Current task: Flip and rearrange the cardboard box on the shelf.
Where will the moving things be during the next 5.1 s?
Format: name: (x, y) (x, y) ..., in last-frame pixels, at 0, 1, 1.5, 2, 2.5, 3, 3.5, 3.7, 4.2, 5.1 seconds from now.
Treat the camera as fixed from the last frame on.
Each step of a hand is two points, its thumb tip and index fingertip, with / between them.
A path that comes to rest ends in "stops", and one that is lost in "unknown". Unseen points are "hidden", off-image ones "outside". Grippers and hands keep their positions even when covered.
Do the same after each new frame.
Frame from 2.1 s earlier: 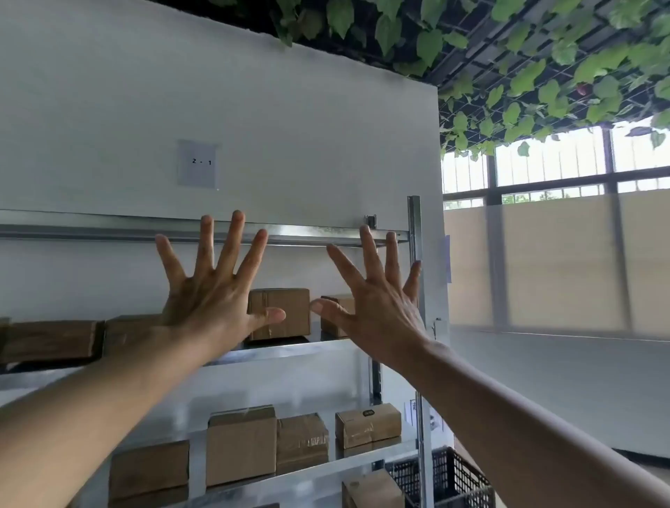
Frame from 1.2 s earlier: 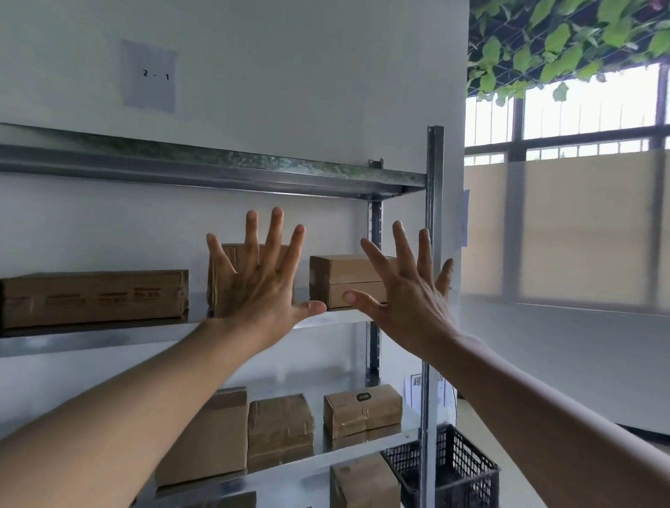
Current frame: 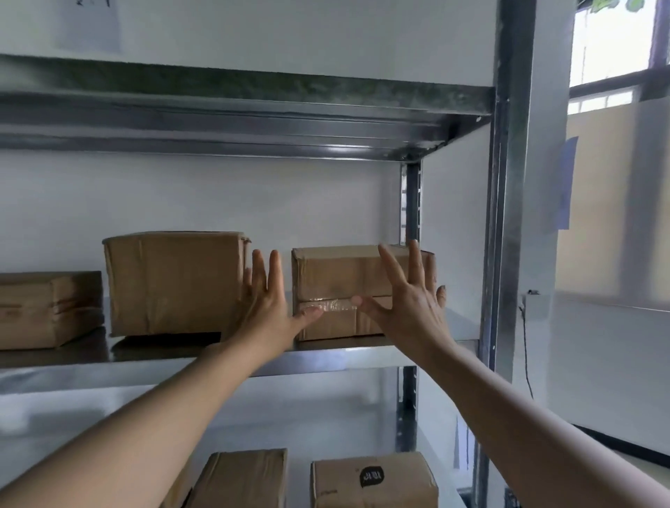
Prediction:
cardboard box with label marked 7786: (361, 292) (357, 284) (357, 266) (355, 250) (354, 240) (337, 235) (324, 246) (338, 248) (370, 244) (341, 257)
left hand: (321, 304)/(271, 248) (284, 240)/(290, 269) (255, 228)/(271, 252) (233, 258)/(261, 263) (251, 274)/(269, 252) (262, 270)/(276, 247) (297, 275)/(285, 251) (315, 270)/(289, 244) (303, 288)/(312, 254) (216, 233)/(261, 251)
right hand: (351, 294)/(383, 241) (428, 233)/(425, 262) (429, 242)/(428, 256) (423, 296)/(430, 290) (431, 278)/(435, 278) (424, 271)/(440, 263) (382, 244)/(368, 237) (361, 254)/(372, 246) (440, 260)/(419, 259) (439, 280)/(398, 272)

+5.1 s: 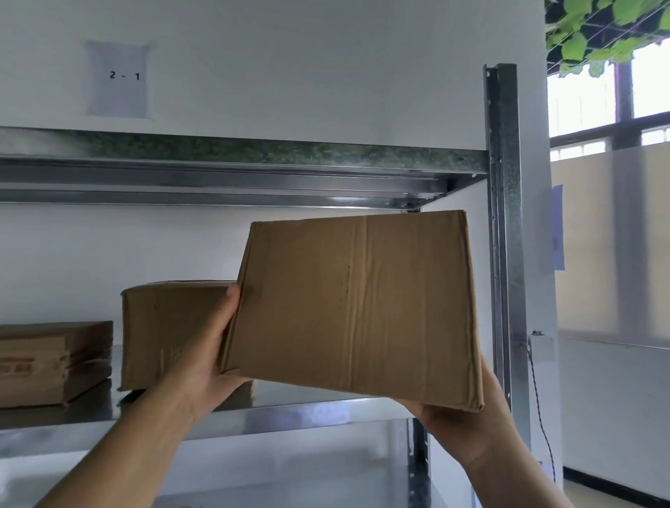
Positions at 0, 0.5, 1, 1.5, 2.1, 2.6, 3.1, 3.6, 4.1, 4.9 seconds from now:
cardboard box with label marked 7786: (356, 307) (350, 313) (327, 325) (335, 334) (351, 330) (383, 307) (380, 332) stops
left hand: (243, 289)/(282, 304) (241, 315)/(275, 313) (234, 309)/(241, 311) (239, 338)/(244, 316) (244, 307)/(275, 310) (313, 328)/(307, 301) (320, 359)/(311, 331) (320, 342)/(301, 327) (243, 346)/(226, 321) (103, 326)/(112, 323)
right hand: (454, 330)/(413, 322) (442, 338)/(420, 341) (421, 317)/(394, 338) (453, 286)/(398, 329) (443, 319)/(424, 321) (463, 341)/(456, 311) (447, 358)/(439, 330) (424, 365)/(449, 333) (349, 349)/(363, 299) (215, 333)/(269, 317)

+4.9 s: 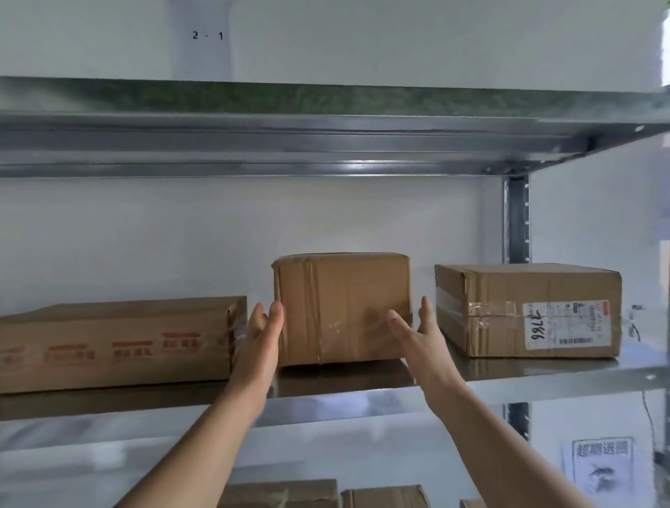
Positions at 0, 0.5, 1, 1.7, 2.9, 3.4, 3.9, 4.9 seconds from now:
taped squarish cardboard box: (342, 308) (342, 308) (341, 311) (346, 302) (348, 281) (336, 283) (337, 292) (371, 288)
left hand: (277, 299)/(261, 297) (273, 287)/(269, 290) (255, 286)/(267, 295) (232, 303)/(257, 299) (263, 322)/(278, 297) (275, 316)/(269, 293) (318, 314)/(271, 283) (284, 305)/(258, 276)
right hand: (387, 307)/(426, 290) (383, 297)/(412, 285) (417, 269)/(417, 287) (419, 301)/(422, 296) (450, 312)/(437, 304) (429, 308)/(436, 298) (370, 302)/(398, 265) (456, 306)/(428, 292)

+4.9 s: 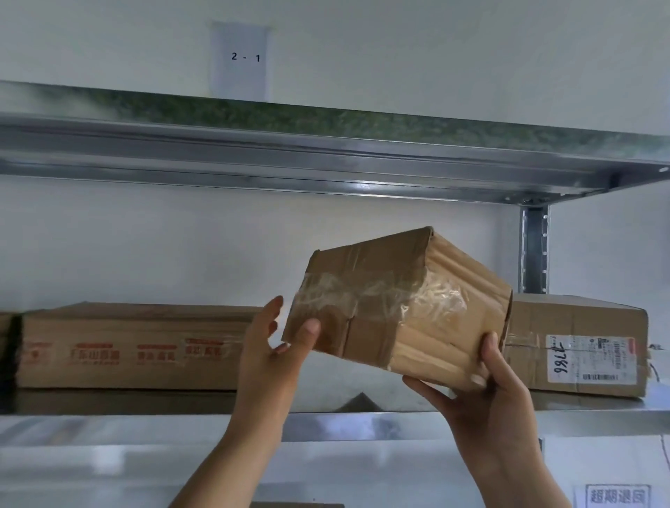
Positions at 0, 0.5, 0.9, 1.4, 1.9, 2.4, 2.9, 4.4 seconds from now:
taped squarish cardboard box: (400, 309) (382, 299) (365, 313) (368, 340) (376, 326) (384, 316) (379, 330) (358, 331)
left hand: (319, 320)/(290, 289) (290, 301)/(300, 297) (280, 319)/(285, 310) (284, 355)/(293, 322) (262, 329)/(291, 329) (325, 317)/(317, 298) (324, 346)/(316, 319) (73, 321)/(76, 300)
right hand: (488, 334)/(457, 317) (491, 329)/(454, 306) (464, 329)/(441, 331) (480, 297)/(429, 307) (453, 340)/(433, 316) (452, 362)/(439, 311) (442, 378)/(427, 332) (241, 348)/(255, 316)

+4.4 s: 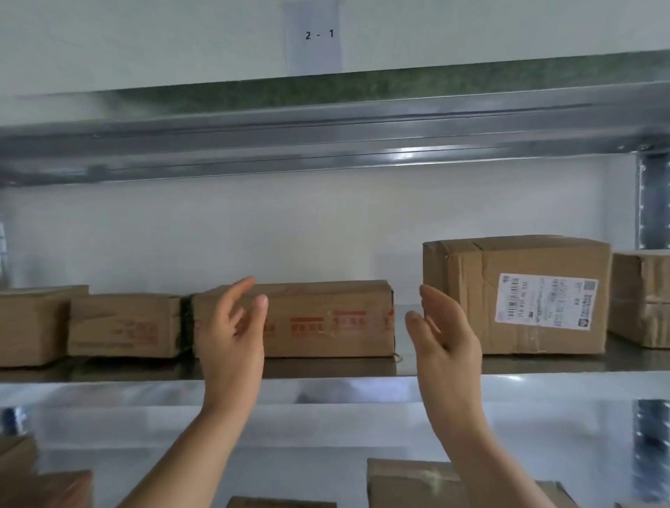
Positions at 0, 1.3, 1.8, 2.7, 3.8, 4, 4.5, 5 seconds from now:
long cardboard box with red print: (295, 319) (293, 317) (271, 284) (265, 281) (265, 298) (263, 298) (259, 288) (175, 274)
left hand: (259, 296)/(253, 278) (204, 301)/(185, 299) (150, 289)/(159, 284) (138, 295)/(153, 272) (136, 288)/(168, 281) (128, 294)/(165, 283) (131, 282)/(145, 256) (148, 299)/(114, 229)
right hand: (411, 313)/(417, 283) (381, 294)/(392, 305) (384, 289)/(405, 285) (387, 306)/(414, 280) (404, 296)/(417, 292) (404, 301)/(414, 299) (381, 300)/(419, 282) (149, 272)/(253, 238)

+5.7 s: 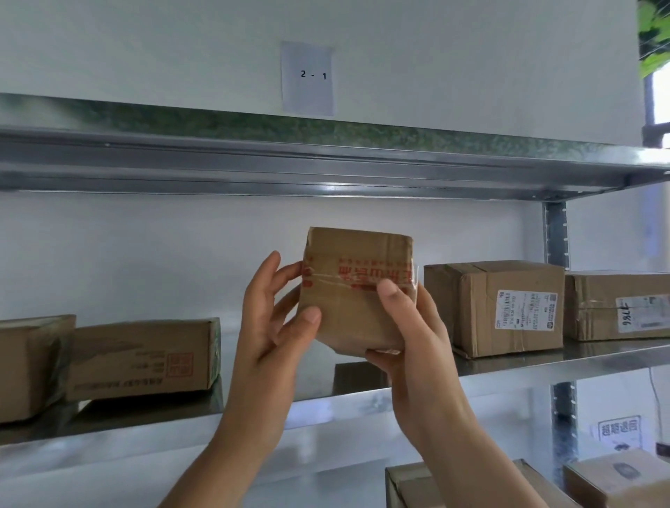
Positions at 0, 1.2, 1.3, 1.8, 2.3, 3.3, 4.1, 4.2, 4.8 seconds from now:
long cardboard box with red print: (358, 290) (357, 303) (354, 304) (334, 302) (318, 327) (335, 307) (329, 310) (330, 307) (345, 326)
left hand: (317, 311)/(286, 253) (229, 299)/(231, 301) (219, 303)/(223, 299) (211, 301)/(220, 291) (206, 321)/(210, 295) (223, 295)/(220, 292) (187, 276)/(221, 290) (201, 278)/(220, 288) (239, 345)/(237, 321)
right hand: (370, 290)/(376, 262) (470, 312)/(431, 289) (468, 312)/(426, 291) (441, 319)/(408, 306) (463, 304)/(414, 329) (440, 331)/(437, 300) (452, 303)/(448, 313) (453, 306)/(452, 307) (432, 348)/(433, 334)

